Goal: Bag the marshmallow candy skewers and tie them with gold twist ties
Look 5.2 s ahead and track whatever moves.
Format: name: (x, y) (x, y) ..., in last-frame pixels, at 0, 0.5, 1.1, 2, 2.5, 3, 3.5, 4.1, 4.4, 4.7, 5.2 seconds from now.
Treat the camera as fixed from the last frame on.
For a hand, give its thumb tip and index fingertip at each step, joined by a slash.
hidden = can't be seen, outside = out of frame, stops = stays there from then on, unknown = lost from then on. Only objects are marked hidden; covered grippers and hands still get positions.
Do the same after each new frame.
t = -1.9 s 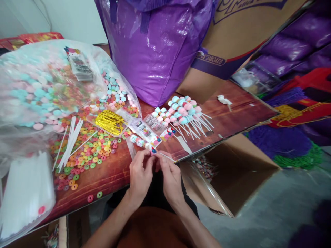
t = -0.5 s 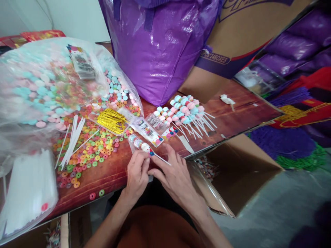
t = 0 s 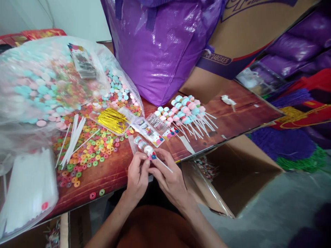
bagged marshmallow skewer: (146, 148) (141, 151) (145, 155) (146, 148) (148, 144) (137, 141) (131, 141) (87, 142) (94, 139) stops
left hand: (146, 161)/(148, 162) (146, 163)/(148, 166) (147, 167)/(149, 168) (143, 163)/(146, 164) (146, 163)/(149, 163) (144, 146)/(150, 147) (143, 149)/(147, 150) (97, 154)/(101, 159) (100, 149)/(100, 155) (97, 149)/(100, 154) (100, 149)/(96, 151)
right hand: (151, 166)/(146, 160) (157, 169)/(145, 156) (156, 168)/(142, 166) (168, 177)/(155, 168) (156, 167)/(156, 179) (153, 167)/(150, 174) (150, 160)/(147, 163) (118, 143)/(118, 151) (118, 119)/(116, 121) (121, 120)/(116, 116) (121, 115)/(117, 119)

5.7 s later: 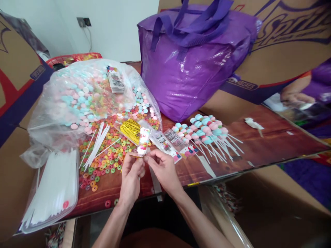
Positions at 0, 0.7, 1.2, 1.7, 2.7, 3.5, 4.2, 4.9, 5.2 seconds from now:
bagged marshmallow skewer: (144, 142) (160, 151) (159, 147) (173, 150) (258, 181) hidden hidden hidden hidden
clear printed candy bag: hidden hidden hidden hidden hidden (183, 151) (183, 154) (182, 165) (174, 162)
gold twist tie: (140, 156) (157, 165) (162, 166) (173, 170) (249, 198) hidden hidden hidden hidden
left hand: (143, 158)/(139, 159) (157, 162)/(157, 165) (162, 163)/(156, 162) (172, 164)/(170, 164) (210, 172)/(206, 169) (185, 163)/(184, 163) (183, 163)/(179, 163) (189, 164)/(183, 162) (180, 160)/(176, 157)
right hand: (144, 156)/(145, 161) (162, 164)/(163, 170) (168, 166)/(160, 165) (175, 171)/(168, 171) (243, 203)/(235, 202) (193, 158)/(187, 163) (205, 164)/(199, 164) (199, 168)/(194, 165) (189, 166)/(188, 176)

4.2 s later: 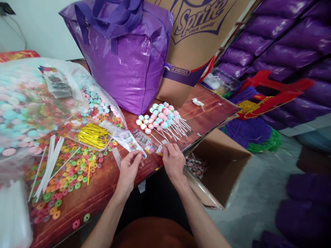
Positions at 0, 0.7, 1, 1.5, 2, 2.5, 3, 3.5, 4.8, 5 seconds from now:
clear printed candy bag: (147, 144) (143, 155) (135, 156) (130, 156) (127, 152) (122, 150) (122, 150) (122, 155) stops
pastel marshmallow skewer: (145, 127) (145, 127) (145, 127) (145, 127) (145, 127) (147, 129) (149, 153) (144, 158) (139, 158) (138, 158)
left hand: (144, 153)/(143, 154) (146, 153)/(144, 152) (138, 152)/(137, 150) (127, 150)/(125, 151) (120, 149)/(120, 153) (115, 147)/(116, 151) (117, 146)/(118, 150) (121, 149)/(120, 149) (116, 149)/(117, 151) (116, 150)/(117, 152)
right hand: (166, 147)/(162, 148) (156, 154)/(153, 152) (147, 154)/(149, 163) (145, 150)/(148, 160) (147, 135)/(148, 144) (155, 140)/(153, 143) (167, 162)/(163, 166) (161, 164)/(159, 169) (157, 164)/(156, 171) (155, 164)/(156, 173)

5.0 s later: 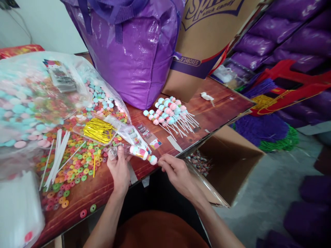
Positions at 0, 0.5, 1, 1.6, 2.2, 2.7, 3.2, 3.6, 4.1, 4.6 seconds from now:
clear printed candy bag: (126, 150) (126, 148) (125, 146) (125, 144) (127, 144) (125, 142) (128, 144) (125, 142) (126, 143) (129, 145)
pastel marshmallow skewer: (142, 154) (139, 153) (138, 154) (135, 153) (135, 154) (135, 153) (135, 153) (136, 153) (134, 152) (137, 153)
left hand: (121, 145)/(122, 147) (131, 146)/(129, 145) (130, 145)/(131, 145) (131, 145)/(132, 145) (131, 144)/(134, 145) (138, 146)/(138, 148) (127, 141)/(135, 145) (131, 143)/(132, 144) (132, 144)/(133, 145) (135, 145)/(138, 148)
right hand: (161, 160)/(160, 169) (156, 162)/(154, 168) (153, 161)/(155, 170) (149, 162)/(150, 171) (145, 164)/(148, 173) (149, 165)/(147, 173) (145, 166)/(148, 175) (149, 163)/(149, 170) (145, 166)/(137, 154) (147, 161)/(145, 160)

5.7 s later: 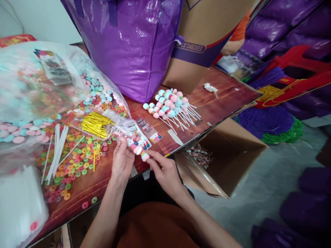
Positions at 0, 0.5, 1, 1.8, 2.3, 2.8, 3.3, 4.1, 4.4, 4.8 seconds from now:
clear printed candy bag: (127, 139) (129, 140) (129, 140) (128, 141) (132, 139) (133, 139) (127, 138) (130, 140) (122, 138) (54, 153)
pastel marshmallow skewer: (136, 148) (137, 148) (138, 147) (135, 148) (136, 144) (135, 142) (128, 139) (131, 143) (123, 140) (56, 155)
left hand: (126, 135)/(128, 135) (131, 138)/(133, 139) (131, 137)/(134, 140) (124, 137)/(134, 139) (143, 145)/(145, 145) (137, 142)/(139, 143) (133, 142)/(136, 142) (141, 149)/(148, 148) (134, 150)/(139, 145) (74, 161)/(76, 164)
right hand: (148, 158)/(143, 152) (147, 155)/(142, 153) (152, 154)/(144, 148) (147, 155)/(142, 154) (148, 154)/(144, 154) (146, 154)/(145, 153) (146, 161)/(147, 170) (143, 158)/(147, 169) (136, 150)/(141, 165) (105, 149)/(104, 158)

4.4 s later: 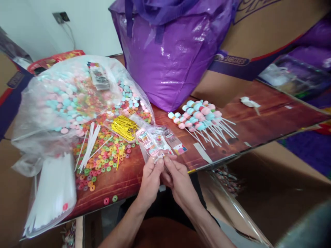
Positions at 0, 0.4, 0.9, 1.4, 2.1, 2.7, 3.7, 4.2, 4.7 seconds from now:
clear printed candy bag: (149, 143) (92, 147) (91, 149) (134, 143) (148, 145) (162, 148) (166, 142) (187, 159) (241, 171)
pastel marshmallow skewer: (151, 145) (94, 149) (92, 151) (134, 145) (148, 147) (161, 150) (166, 144) (187, 162) (240, 173)
gold twist tie: (118, 160) (117, 156) (117, 152) (132, 160) (144, 159) (158, 163) (164, 158) (199, 172) (236, 187)
left hand: (162, 158)/(165, 153) (107, 157)/(107, 160) (97, 159)/(96, 169) (131, 158)/(132, 158) (146, 158)/(146, 164) (158, 163)/(157, 163) (167, 159)/(162, 158) (177, 161)/(179, 170) (198, 160)/(199, 153)
right hand: (163, 158)/(166, 174) (131, 151)/(130, 159) (123, 157)/(121, 162) (134, 161)/(138, 165) (148, 159)/(151, 164) (160, 163)/(159, 165) (169, 164)/(161, 163) (196, 169)/(189, 171) (235, 190)/(228, 190)

